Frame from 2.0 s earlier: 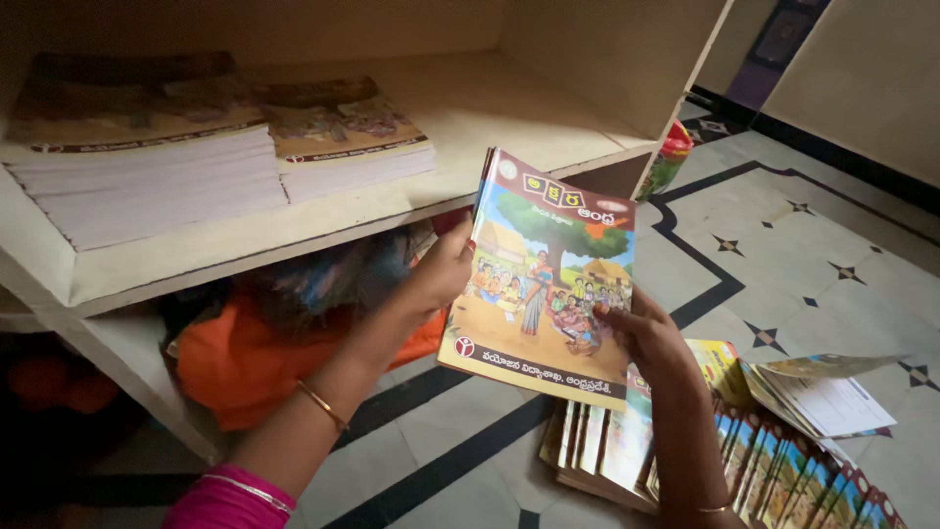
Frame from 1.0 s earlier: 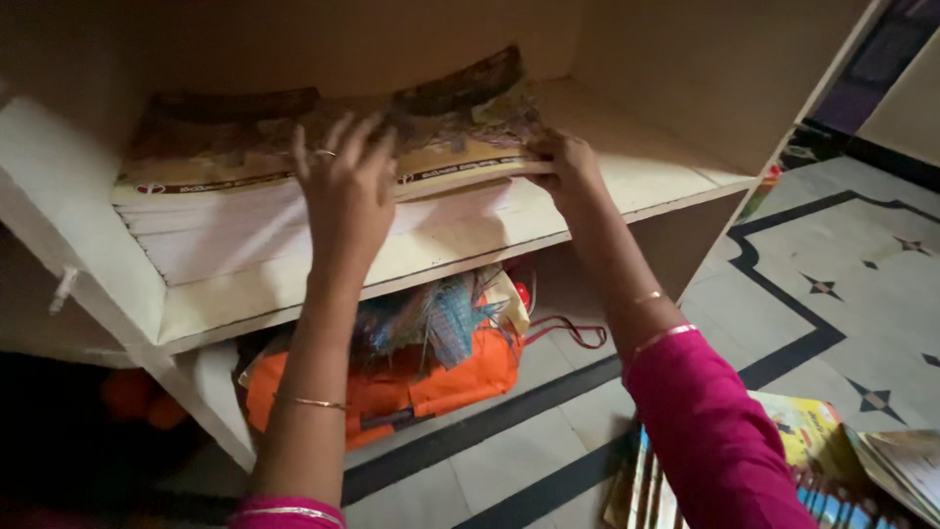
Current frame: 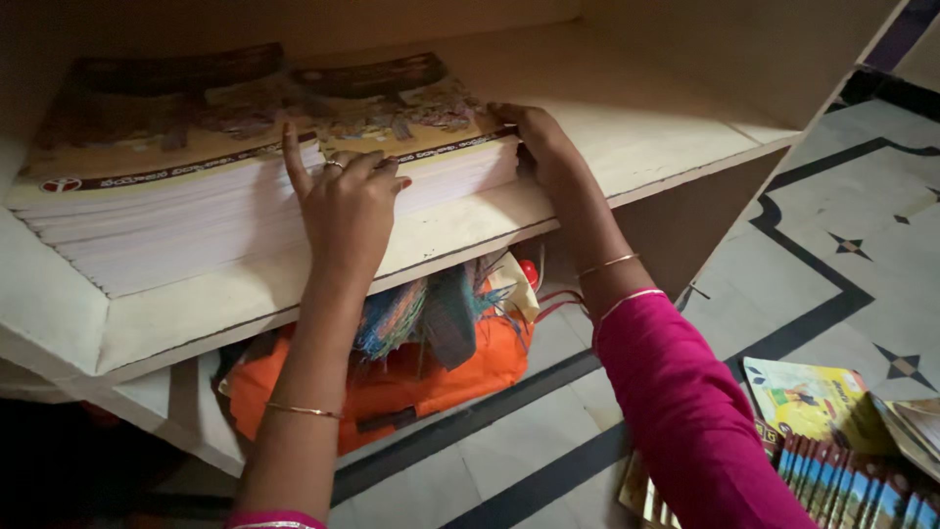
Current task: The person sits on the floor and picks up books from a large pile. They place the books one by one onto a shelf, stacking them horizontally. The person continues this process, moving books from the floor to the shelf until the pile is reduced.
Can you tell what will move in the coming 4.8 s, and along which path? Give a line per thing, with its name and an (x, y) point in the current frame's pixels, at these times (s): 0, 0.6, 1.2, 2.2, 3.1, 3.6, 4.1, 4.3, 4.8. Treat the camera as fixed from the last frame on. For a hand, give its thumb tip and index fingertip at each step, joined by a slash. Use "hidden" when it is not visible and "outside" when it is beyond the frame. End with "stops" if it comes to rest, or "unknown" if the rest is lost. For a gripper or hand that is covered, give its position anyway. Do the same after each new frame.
bunch of illustrated workbooks: hidden hidden hidden hidden (680, 423) (647, 428) (621, 379) (687, 345) (653, 161)
left hand: (402, 175)/(395, 174) (399, 176)/(392, 179) (398, 171)/(388, 184) (418, 191)/(421, 207) (699, 405)/(715, 375) (629, 420)/(631, 414) (629, 350)/(616, 345) (649, 304)/(657, 295) (527, 179)/(522, 143)
right hand: (498, 102)/(482, 116) (496, 119)/(481, 108) (501, 107)/(482, 118) (521, 117)/(515, 115) (652, 461)/(686, 453) (610, 439)/(612, 445) (653, 427)/(653, 425) (686, 430)/(669, 424) (718, 270)/(711, 231)

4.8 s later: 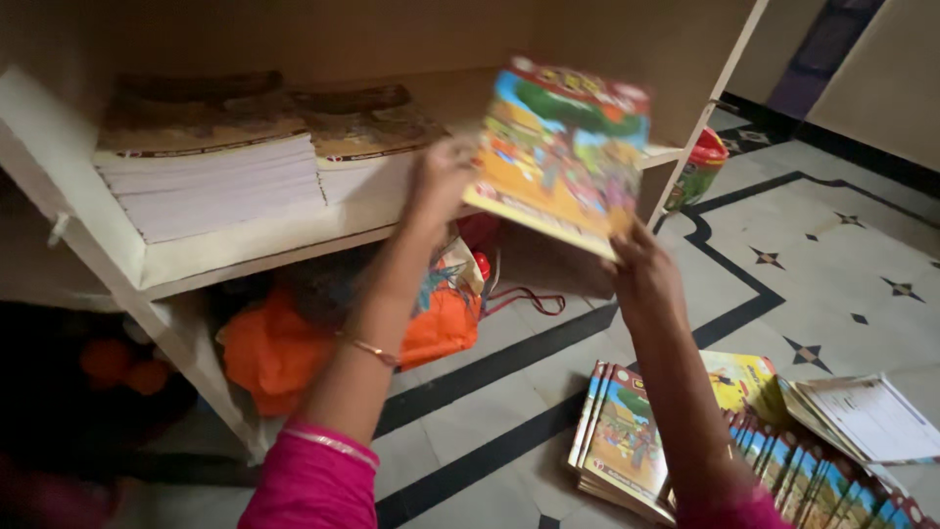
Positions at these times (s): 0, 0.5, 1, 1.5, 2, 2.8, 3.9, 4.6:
bunch of illustrated workbooks: (561, 154) (403, 102) (364, 111) (365, 114) (369, 114) hidden hidden (361, 117)
bunch of illustrated workbooks: (632, 438) (632, 438) (632, 438) (632, 438) (632, 438) (632, 438) (609, 421) (633, 274)
left hand: (474, 170)/(471, 144) (381, 139)/(380, 113) (380, 157)/(378, 154) (376, 159)/(377, 159) (375, 157)/(374, 157) (397, 160)/(412, 146) (559, 419)/(555, 414) (599, 259)/(595, 255)
right hand: (615, 238)/(613, 212) (487, 116)/(481, 121) (480, 122)/(466, 123) (463, 137)/(456, 134) (462, 136)/(456, 136) (554, 257)/(554, 249) (556, 444)/(556, 443) (630, 372)/(633, 351)

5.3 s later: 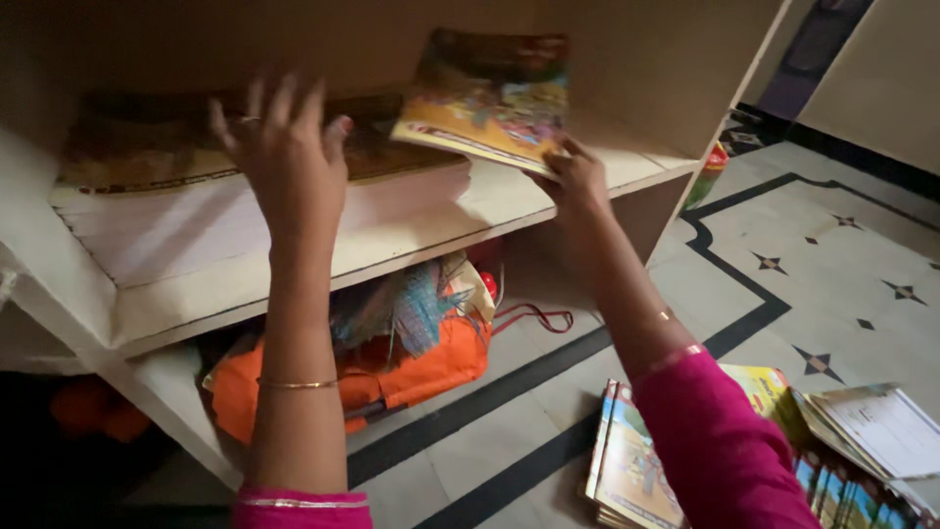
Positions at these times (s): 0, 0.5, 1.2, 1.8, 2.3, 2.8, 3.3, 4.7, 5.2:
bunch of illustrated workbooks: (488, 100) (388, 119) (375, 125) (371, 127) (366, 127) (349, 123) stops
bunch of illustrated workbooks: (639, 463) (639, 463) (639, 463) (639, 463) (639, 463) (639, 463) (665, 423) (679, 362) (622, 158)
left hand: (350, 121)/(326, 84) (385, 169)/(384, 156) (389, 179)/(383, 171) (382, 171)/(383, 175) (377, 171)/(379, 174) (399, 177)/(383, 186) (583, 291)/(596, 280) (641, 358)/(632, 358) (530, 134)/(516, 131)
right hand: (553, 154)/(556, 136) (471, 129)/(482, 123) (479, 145)/(473, 143) (479, 145)/(472, 145) (479, 145)/(471, 146) (525, 174)/(522, 155) (593, 458)/(605, 440) (654, 427)/(638, 416) (660, 241)/(661, 216)

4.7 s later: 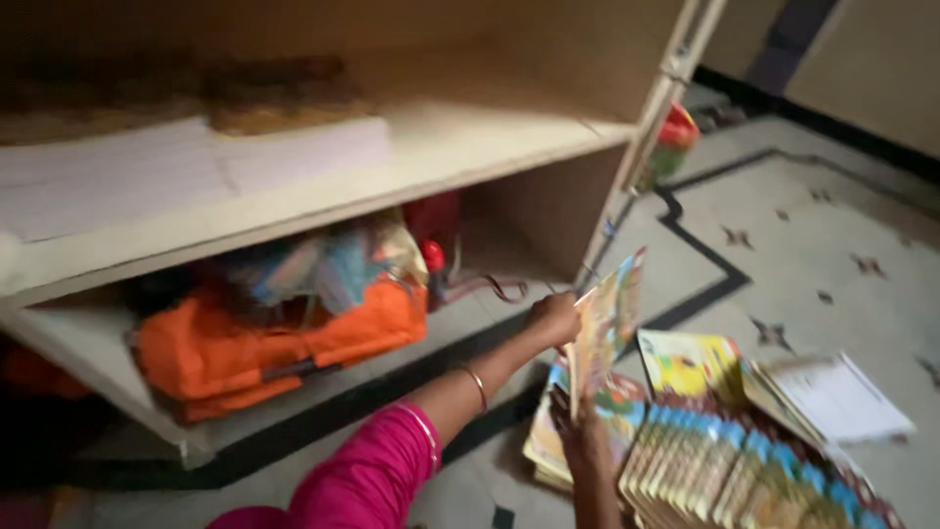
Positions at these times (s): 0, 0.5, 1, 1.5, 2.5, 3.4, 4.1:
bunch of illustrated workbooks: (605, 323) (451, 87) (274, 33) (212, 56) (222, 54) hidden hidden
bunch of illustrated workbooks: (587, 426) (587, 426) (587, 426) (587, 426) (587, 426) (587, 426) (587, 401)
left hand: (576, 322)/(569, 323) (403, 78)/(397, 77) (250, 96)/(234, 47) (260, 122)/(272, 122) (252, 121)/(260, 120) (551, 355)/(547, 355) (541, 427)/(536, 418)
right hand: (591, 390)/(579, 381) (555, 193)/(559, 167) (431, 77)/(422, 72) (397, 81)/(395, 89) (380, 90)/(380, 93) (574, 434)/(580, 419) (564, 440)/(594, 439)

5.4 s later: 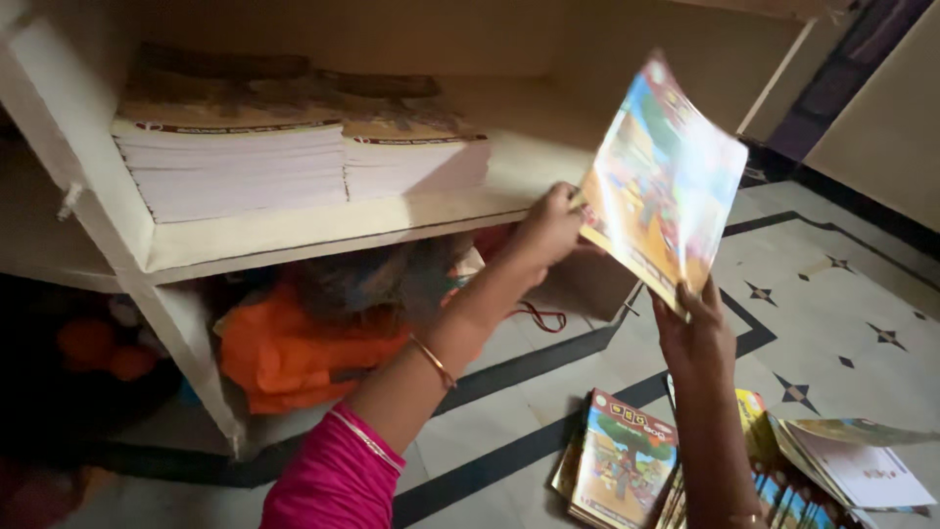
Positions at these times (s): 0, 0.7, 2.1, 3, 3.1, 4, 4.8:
bunch of illustrated workbooks: (661, 184) (442, 79) (392, 101) (389, 102) (388, 102) (376, 108) (376, 108)
left hand: (591, 204)/(591, 202) (400, 130)/(395, 76) (394, 148)/(394, 148) (391, 142)/(395, 144) (392, 144)/(395, 144) (566, 241)/(590, 223) (565, 491)/(552, 466)
right hand: (683, 286)/(687, 254) (507, 105)/(499, 102) (494, 131)/(484, 130) (492, 131)/(480, 128) (492, 130)/(480, 129) (597, 387)/(597, 363) (600, 498)/(619, 490)

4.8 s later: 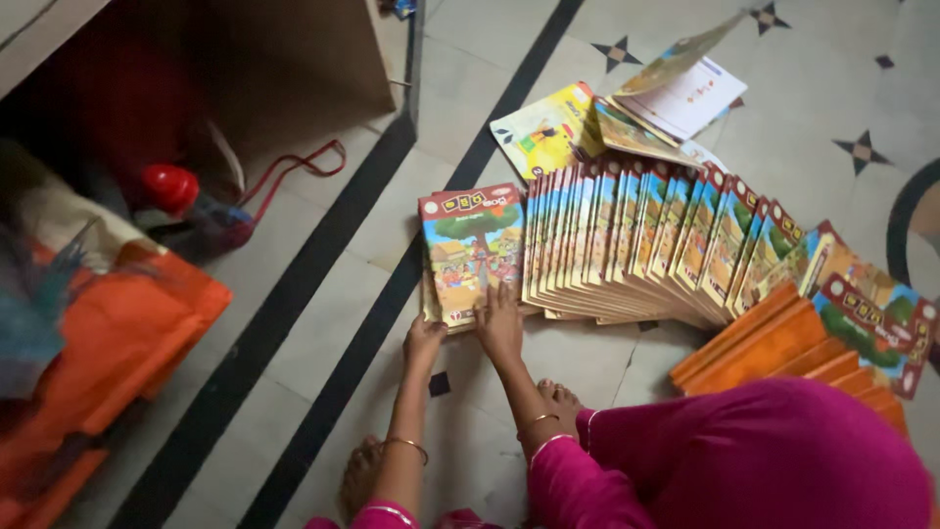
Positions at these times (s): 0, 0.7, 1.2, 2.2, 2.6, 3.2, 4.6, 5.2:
bunch of illustrated workbooks: (474, 254) (469, 245) (469, 240) outside outside outside outside outside
left hand: (448, 324)/(428, 308) (452, 299)/(427, 277) (439, 289)/(428, 279) outside outside outside outside outside
right hand: (477, 309)/(492, 287) (461, 307)/(476, 295) (463, 293)/(473, 303) (301, 158)/(291, 95) outside outside outside outside

